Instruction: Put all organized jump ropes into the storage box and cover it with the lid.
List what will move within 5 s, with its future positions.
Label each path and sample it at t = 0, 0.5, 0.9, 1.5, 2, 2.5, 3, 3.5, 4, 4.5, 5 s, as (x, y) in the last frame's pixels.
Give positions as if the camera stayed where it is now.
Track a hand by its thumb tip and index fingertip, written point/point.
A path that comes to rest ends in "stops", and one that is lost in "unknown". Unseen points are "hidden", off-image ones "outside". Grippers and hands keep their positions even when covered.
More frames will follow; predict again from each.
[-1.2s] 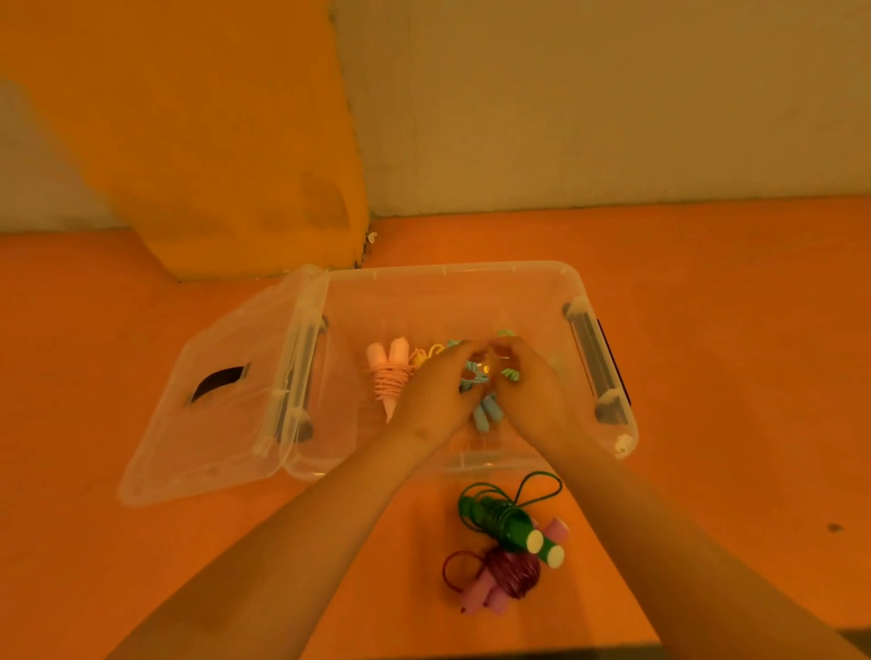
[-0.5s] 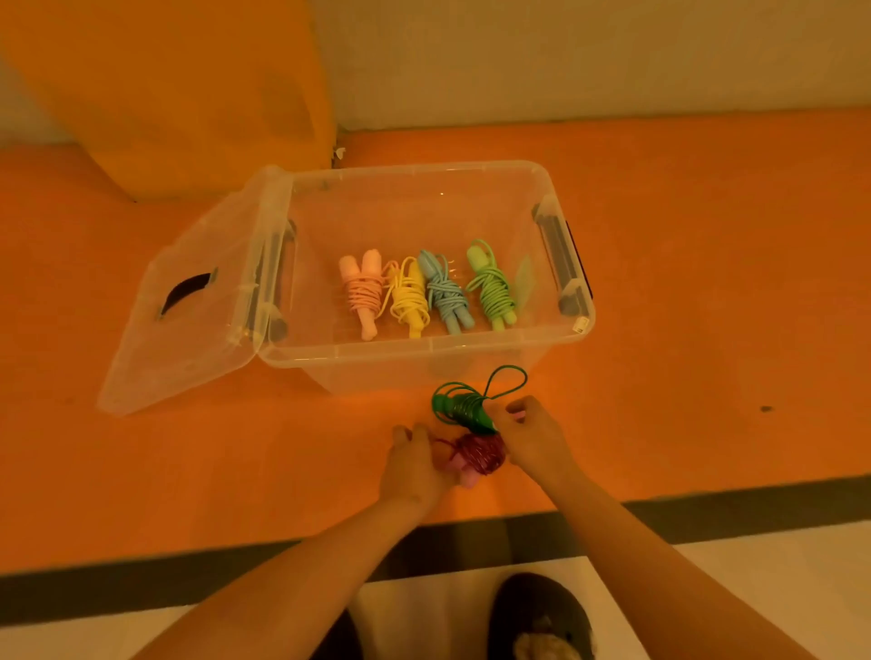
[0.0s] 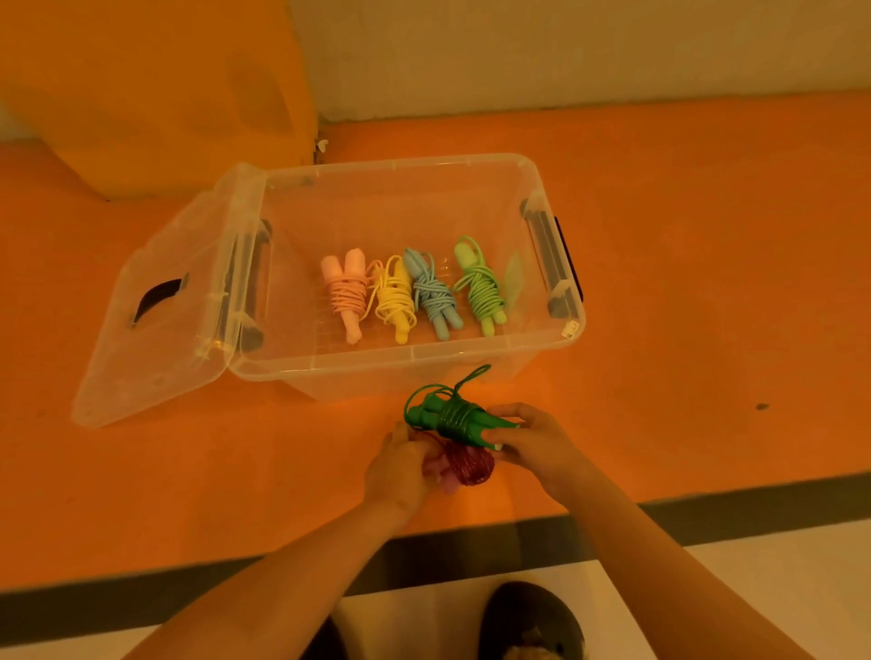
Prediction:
dark green jump rope: (460, 419) (457, 456) (451, 464) (492, 254) (473, 309) (461, 358) (455, 342) stops
magenta jump rope with pink handles: (463, 460) (416, 499) (401, 491) (327, 296) (372, 332) (373, 361) (368, 347) stops
clear plastic lid with black handle: (163, 298) (163, 298) (163, 298) (163, 298) (163, 298) (163, 298) (163, 298) (175, 304) (221, 290) (370, 270) (407, 256)
left hand: (438, 468)/(441, 457) (422, 477)/(355, 481) (424, 525)/(391, 499) (336, 368)/(315, 275) (333, 354)/(366, 318) (340, 382)/(374, 343) (311, 250)/(303, 206) (249, 334)/(229, 289) (191, 303)/(151, 243) (221, 328)/(177, 309) (236, 303)/(234, 267)
right hand: (480, 437)/(484, 417) (460, 494)/(467, 473) (447, 517)/(455, 492) (514, 343)/(518, 265) (511, 293)/(493, 275) (492, 355)/(487, 341) (362, 271)/(354, 264) (221, 308)/(244, 308) (351, 280)/(355, 266) (539, 278)/(526, 280) (557, 272)/(561, 267)

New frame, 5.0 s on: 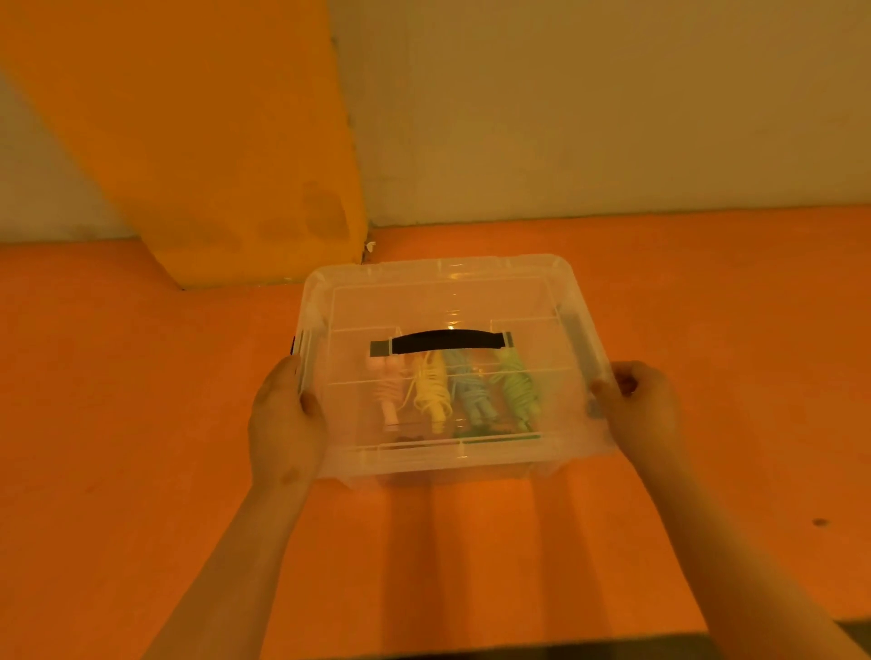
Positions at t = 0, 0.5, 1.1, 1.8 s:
left hand: (299, 396)/(300, 362) (315, 384)/(272, 379) (313, 380)/(294, 370) (327, 385)/(307, 334)
right hand: (594, 377)/(596, 371) (584, 374)/(632, 375) (589, 371)/(603, 362) (589, 376)/(587, 328)

